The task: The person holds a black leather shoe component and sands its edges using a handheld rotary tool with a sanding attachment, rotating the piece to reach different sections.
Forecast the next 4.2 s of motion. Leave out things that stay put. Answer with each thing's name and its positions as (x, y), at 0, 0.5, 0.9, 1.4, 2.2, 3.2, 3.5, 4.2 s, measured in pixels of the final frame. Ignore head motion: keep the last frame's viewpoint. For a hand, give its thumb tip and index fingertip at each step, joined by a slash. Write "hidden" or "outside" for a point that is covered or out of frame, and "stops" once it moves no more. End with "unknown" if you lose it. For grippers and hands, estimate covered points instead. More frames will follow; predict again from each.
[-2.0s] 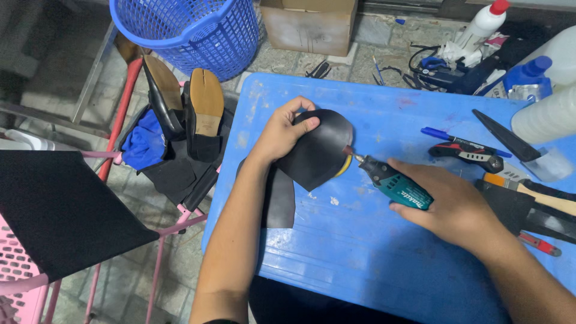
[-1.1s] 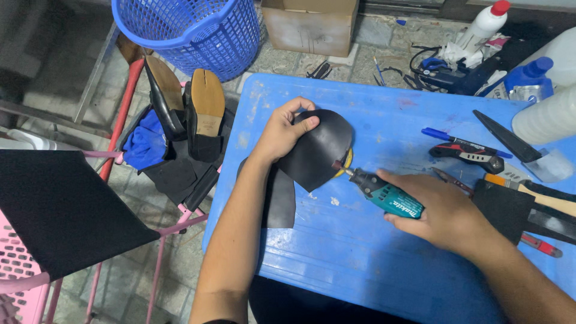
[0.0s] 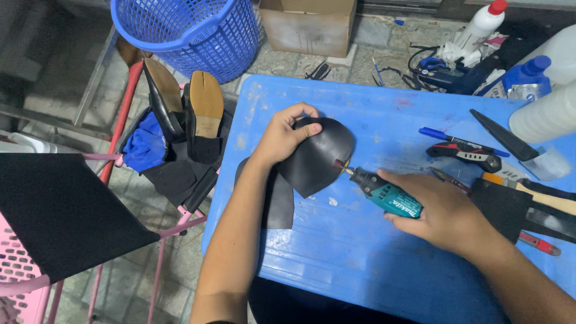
teal Makita rotary tool: (404, 204) (414, 192) (410, 196) (410, 193) (410, 197) (412, 193) (405, 203) (408, 198)
right hand: (390, 221)/(382, 170) (399, 208)/(400, 157) (395, 212)/(393, 162) (395, 210)/(395, 160) (395, 214)/(392, 164) (396, 211)/(395, 160) (391, 220)/(386, 170) (393, 214)/(391, 164)

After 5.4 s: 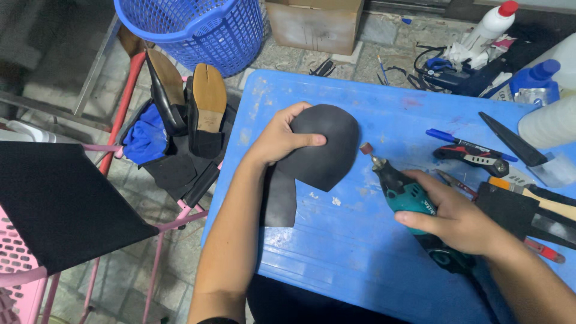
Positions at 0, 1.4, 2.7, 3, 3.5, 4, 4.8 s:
black leather shoe piece: (321, 148) (321, 149) (321, 143) (324, 143) (329, 138) stops
teal Makita rotary tool: (416, 211) (405, 210) (391, 222) (401, 214) (409, 213) (409, 207) (393, 222)
left hand: (324, 141)/(324, 118) (323, 132)/(326, 123) (322, 124)/(324, 118) (322, 124)/(325, 118) (329, 123)/(327, 111) (337, 125)/(318, 105) (338, 124)/(319, 105)
right hand: (399, 217)/(394, 177) (390, 210)/(379, 175) (375, 223)/(360, 185) (387, 215)/(373, 179) (393, 218)/(381, 177) (387, 213)/(385, 171) (375, 236)/(359, 187)

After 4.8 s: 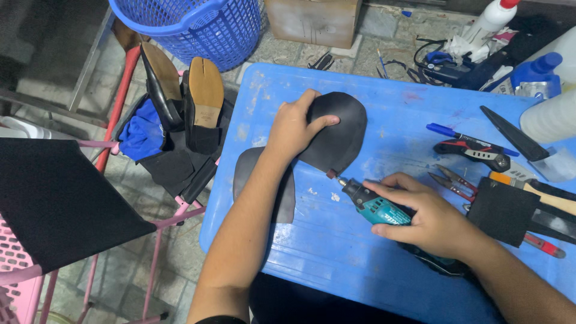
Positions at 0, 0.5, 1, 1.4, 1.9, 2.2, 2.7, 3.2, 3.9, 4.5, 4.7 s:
black leather shoe piece: (332, 133) (333, 134) (333, 134) (329, 148) (317, 155) (341, 141) (333, 153) stops
teal Makita rotary tool: (394, 219) (396, 216) (392, 220) (418, 194) (420, 195) (424, 189) (419, 189) (414, 191) (417, 194) (413, 201) (423, 198)
left hand: (339, 120)/(320, 100) (340, 121)/(324, 99) (341, 120)/(325, 100) (337, 129)/(331, 108) (322, 133)/(310, 116) (341, 120)/(333, 99) (337, 131)/(331, 115) (335, 125)/(331, 115) (337, 126)/(336, 115) (336, 122)/(335, 112) (335, 118)/(337, 111)
right hand: (376, 233)/(360, 183) (377, 229)/(363, 178) (375, 236)/(360, 185) (399, 204)/(398, 156) (405, 205)/(402, 156) (409, 197)/(411, 146) (397, 196)/(401, 151) (390, 198)/(393, 153) (394, 202)/(396, 157) (396, 213)/(388, 164) (405, 211)/(400, 161)

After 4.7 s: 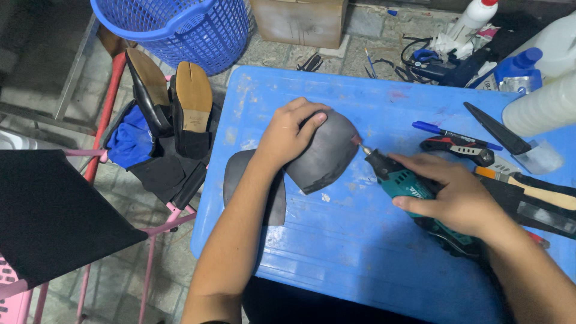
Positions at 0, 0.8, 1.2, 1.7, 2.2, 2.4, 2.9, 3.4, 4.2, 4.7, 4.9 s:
black leather shoe piece: (321, 150) (324, 149) (325, 148) (325, 145) (325, 145) (324, 146) (324, 144) (323, 144) (324, 140) (324, 133) (324, 139)
teal Makita rotary tool: (413, 193) (400, 196) (406, 191) (399, 195) (396, 203) (400, 197) (392, 205) (390, 207) (396, 201) (410, 191) (412, 189)
left hand: (325, 117)/(327, 110) (331, 119)/(323, 111) (331, 117)/(322, 110) (326, 113)/(316, 107) (324, 112)/(313, 108) (324, 113)/(312, 109) (323, 112)/(311, 108) (323, 112)/(311, 107) (321, 107)/(310, 104) (316, 100)/(306, 98) (332, 121)/(318, 102)
right hand: (396, 207)/(390, 157) (383, 206)/(376, 160) (385, 200)/(385, 153) (384, 206)/(376, 161) (378, 216)/(365, 167) (380, 207)/(372, 161) (377, 218)/(366, 172) (371, 220)/(359, 174) (377, 214)/(368, 165) (394, 203)/(386, 155) (402, 197)/(395, 149)

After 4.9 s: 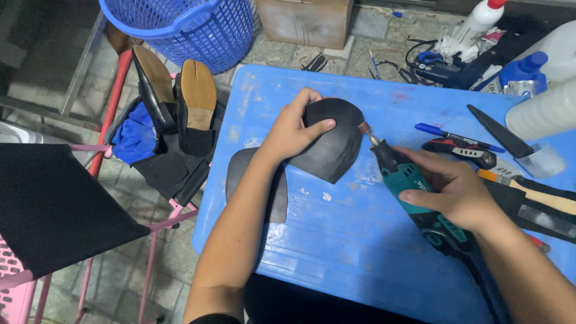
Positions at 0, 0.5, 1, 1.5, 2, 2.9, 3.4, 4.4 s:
black leather shoe piece: (327, 140) (325, 159) (323, 146) (327, 141) stops
teal Makita rotary tool: (413, 190) (415, 191) (416, 189) (405, 202) (400, 201) (399, 203) (385, 218) (381, 224)
left hand: (335, 122)/(321, 103) (334, 135)/(325, 122) (331, 121)/(324, 112) (335, 125)/(321, 106) stops
right hand: (403, 198)/(397, 150) (406, 198)/(399, 152) (413, 195)/(402, 151) (385, 213)/(379, 163) (381, 213)/(374, 164) (380, 215)/(372, 165) (367, 234)/(353, 181) (367, 242)/(348, 189)

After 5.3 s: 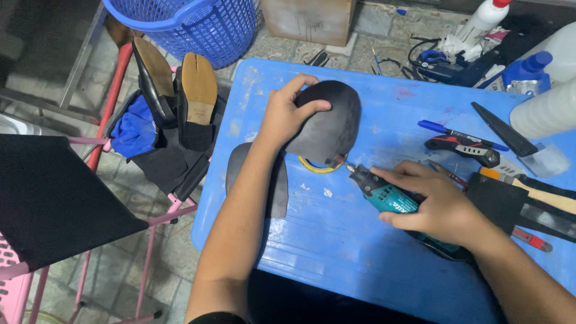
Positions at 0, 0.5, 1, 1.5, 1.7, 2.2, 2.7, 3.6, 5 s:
black leather shoe piece: (324, 123) (333, 122) (333, 114) (334, 114) (337, 117) (335, 120) (327, 151) (335, 143) (327, 149)
teal Makita rotary tool: (399, 206) (408, 201) (407, 200) (403, 204) (407, 199) (407, 204) (416, 191) (440, 172) (411, 181)
left hand: (330, 105)/(318, 85) (329, 111)/(326, 78) (332, 131)/(333, 85) (332, 126)/(334, 86) (328, 120)/(338, 89) (330, 114)/(338, 87) (335, 141)/(342, 107) (355, 179)/(344, 99) (334, 127)/(333, 108)
right hand: (385, 221)/(370, 169) (389, 214)/(380, 164) (388, 213)/(381, 163) (385, 219)/(374, 168) (387, 213)/(379, 162) (392, 219)/(380, 168) (398, 201)/(400, 154) (434, 177)/(435, 128) (390, 192)/(396, 144)

